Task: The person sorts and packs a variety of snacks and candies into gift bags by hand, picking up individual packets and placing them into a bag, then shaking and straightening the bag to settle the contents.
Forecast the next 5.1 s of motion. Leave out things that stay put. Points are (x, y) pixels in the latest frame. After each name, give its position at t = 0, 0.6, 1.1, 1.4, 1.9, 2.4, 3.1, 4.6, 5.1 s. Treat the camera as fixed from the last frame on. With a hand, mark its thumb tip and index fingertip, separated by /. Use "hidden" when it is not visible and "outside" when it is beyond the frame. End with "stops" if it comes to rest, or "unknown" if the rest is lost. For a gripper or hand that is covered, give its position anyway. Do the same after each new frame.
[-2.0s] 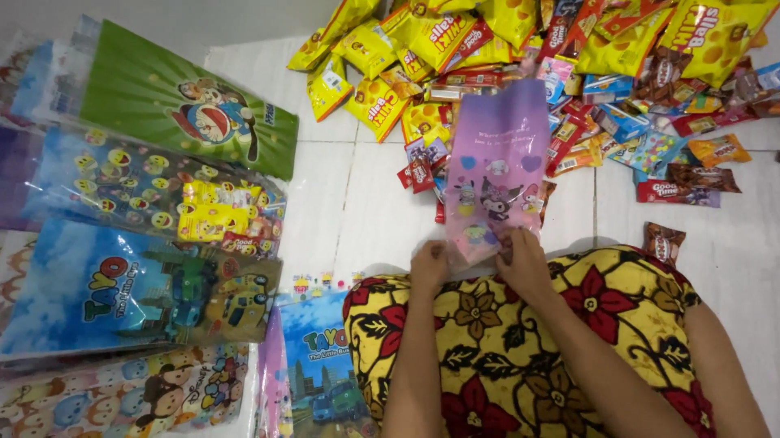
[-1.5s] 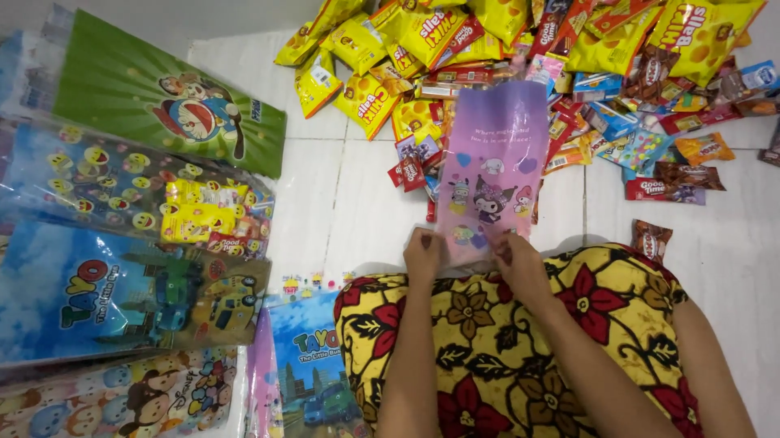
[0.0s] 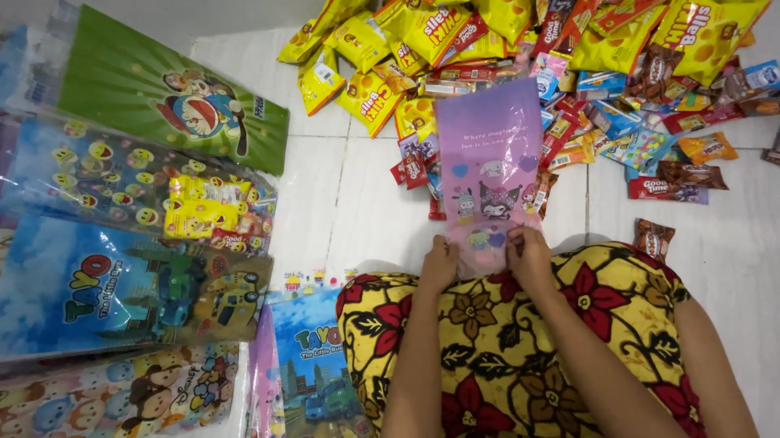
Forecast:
purple-pink cartoon gift bag: (489, 176) (489, 174) (497, 183) (512, 169) (466, 202) (478, 197) (462, 200) (470, 239) (495, 254)
left hand: (452, 242)/(451, 248) (472, 240)/(447, 236) (490, 254)/(464, 238) (479, 254)/(453, 220) (439, 247)/(429, 241) (459, 265)/(441, 233) (446, 248)/(425, 230) (373, 193)/(390, 189) (376, 197)/(393, 195)
right hand: (507, 244)/(511, 236) (502, 241)/(521, 233) (504, 241)/(519, 226) (506, 243)/(508, 229) (508, 234)/(511, 226) (510, 248)/(513, 233) (510, 235)/(515, 216) (595, 152)/(589, 159) (626, 63)/(628, 75)

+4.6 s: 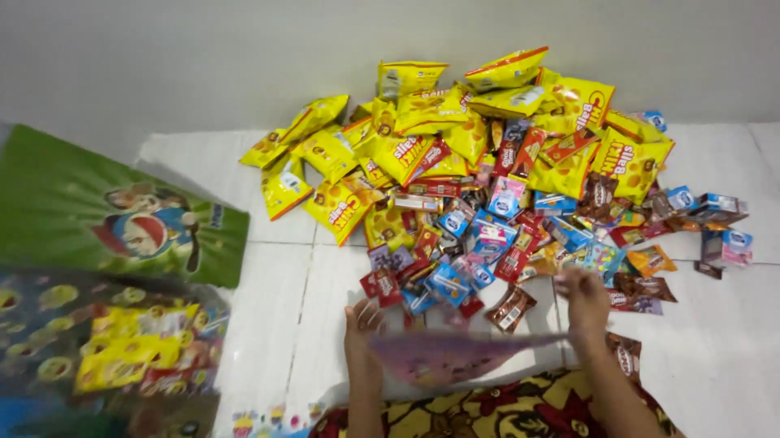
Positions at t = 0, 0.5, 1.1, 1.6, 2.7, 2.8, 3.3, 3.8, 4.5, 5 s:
purple-pink cartoon gift bag: (453, 358) (480, 373) (421, 337) (419, 334) (485, 392) (482, 391) (488, 398) (480, 396) (480, 393) (458, 308)
yellow Chiki Balls snack bag: (562, 169) (565, 166) (568, 306) (578, 325) outside (775, 269) (557, 312) (523, 347) hidden hidden
left hand: (347, 311)/(364, 302) (348, 311)/(366, 305) (344, 318)/(359, 323) (344, 343)/(357, 338) (402, 388)/(436, 399) (423, 390)/(423, 387) (437, 397)/(442, 382) (395, 400)/(427, 350) (432, 437)/(361, 309) (400, 354)/(409, 364)
right hand: (566, 270)/(561, 275) (579, 187)/(583, 198) (615, 313)/(630, 306) (547, 316)/(577, 281) outside outside (645, 372)/(641, 238) (594, 382)/(565, 306) (594, 399)/(572, 365) (586, 367)/(587, 357)

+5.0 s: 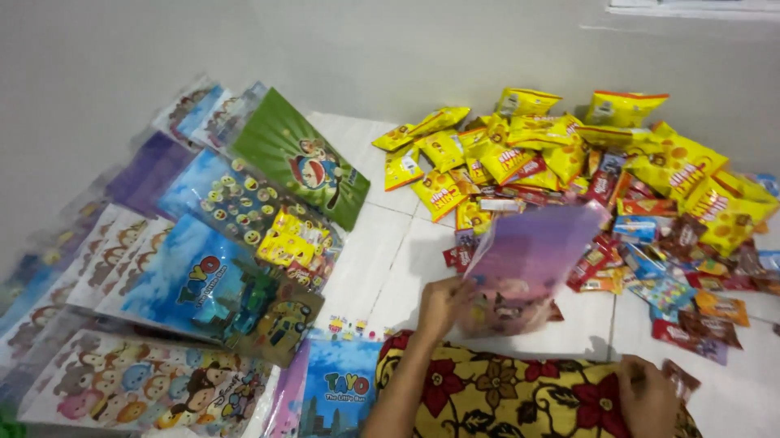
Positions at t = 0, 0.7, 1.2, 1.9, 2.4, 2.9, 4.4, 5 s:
purple-pink cartoon gift bag: (522, 270) (345, 147) (335, 152) stops
blue Tayo gift bag: (339, 387) (339, 387) (339, 387) (340, 402) (331, 298) (546, 293) (538, 305) (559, 286)
left hand: (473, 279)/(475, 294) (324, 179)/(329, 185) (316, 265)/(322, 272) (308, 395)/(303, 395) (342, 296)/(340, 293) (491, 341)/(501, 340) (484, 337)/(485, 333) (488, 335)/(486, 337)
right hand: (622, 365)/(625, 360) (621, 305)/(630, 291) unknown

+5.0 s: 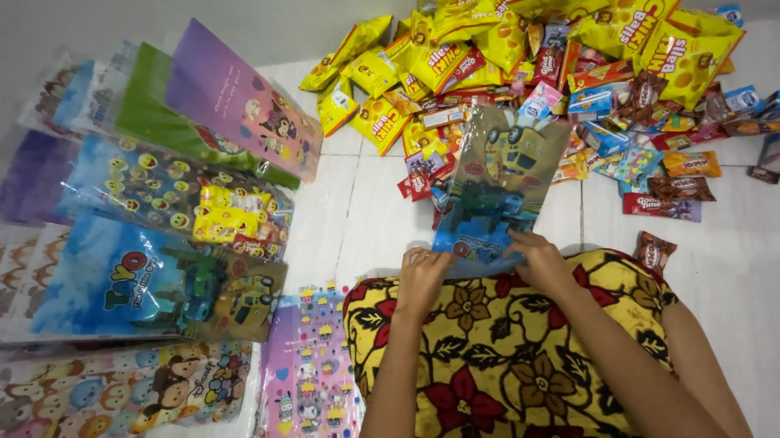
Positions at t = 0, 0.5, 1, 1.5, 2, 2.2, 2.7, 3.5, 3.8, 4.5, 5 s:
blue Tayo gift bag: (497, 189) (483, 191) (471, 199) (471, 198) (465, 197) (458, 196) (453, 184) (444, 189) (444, 199) (447, 195) (454, 197)
small pink and blue milk carton: (521, 141) (521, 141) (521, 141) (521, 141) (521, 141) (521, 141) (519, 147) (466, 246) (482, 240) (488, 242) (488, 242)
left hand: (449, 262)/(447, 265) (459, 282)/(461, 276) (447, 261)/(452, 257) (451, 260)/(462, 260) (442, 273)/(454, 267) (436, 267)/(450, 259) (429, 254)/(446, 235) (430, 259)/(443, 235) (423, 257)/(438, 234) (428, 259)/(445, 234) (434, 259)/(448, 233)
right hand: (513, 264)/(505, 254) (512, 283)/(498, 263) (508, 256)/(508, 252) (508, 257)/(510, 251) (507, 251)/(506, 245) (513, 248)/(504, 229) (525, 164)/(526, 128) (479, 257)/(467, 236) (492, 236)/(486, 230) (533, 230)/(534, 217) (550, 213)/(545, 196)

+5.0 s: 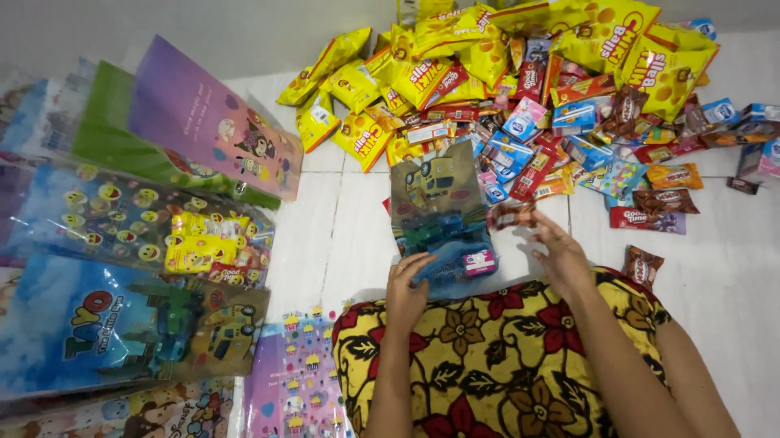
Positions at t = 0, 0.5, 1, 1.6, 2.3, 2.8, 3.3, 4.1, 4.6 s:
brown chocolate snack packet: (511, 217) (459, 258) (444, 286) (444, 286) (444, 286) (444, 286) (444, 286) hidden hidden
red and purple Good Time packet: (647, 220) (647, 220) (647, 220) (643, 219) (611, 226) (567, 232) (563, 235) (453, 282) (453, 282)
brown chocolate snack packet: (664, 202) (664, 202) (664, 202) (664, 202) (661, 212) (657, 224) stops
left hand: (423, 282)/(436, 255) (427, 284)/(432, 254) (428, 284)/(432, 253) (428, 283)/(432, 253) (429, 280)/(432, 255) (432, 280)/(435, 256) (430, 283)/(433, 252) (427, 276)/(428, 251) (390, 280)/(383, 255)
right hand: (540, 231)/(533, 213) (509, 269)/(487, 259) (531, 250)/(517, 236) (587, 236)/(608, 220) (597, 249)/(601, 217) (571, 245)/(578, 217) (557, 243)/(565, 230) (519, 259)/(516, 249) (525, 251)/(522, 239)

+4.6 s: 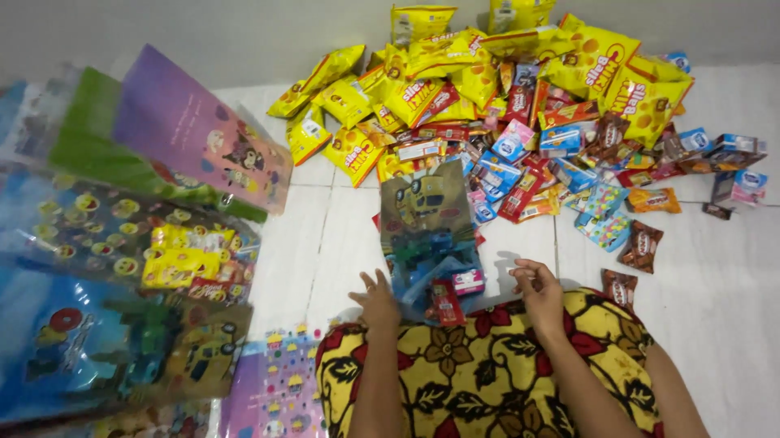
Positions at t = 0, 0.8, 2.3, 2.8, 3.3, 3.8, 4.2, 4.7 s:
blue Tayo gift bag: (430, 240) (430, 240) (430, 240) (441, 231) (459, 192) stops
left hand: (383, 298)/(376, 272) (375, 296)/(375, 269) (448, 290)/(444, 274) (444, 301)/(441, 298) (455, 201)/(452, 194) (480, 145)/(484, 130) (473, 143)/(481, 131) (489, 127)/(491, 124)
right hand: (520, 273)/(517, 261) (480, 309)/(514, 247) (487, 309)/(516, 252) (488, 306)/(517, 248) (484, 316)/(515, 256) (481, 304)/(514, 258) (475, 321)/(514, 258) (476, 312)/(513, 260)

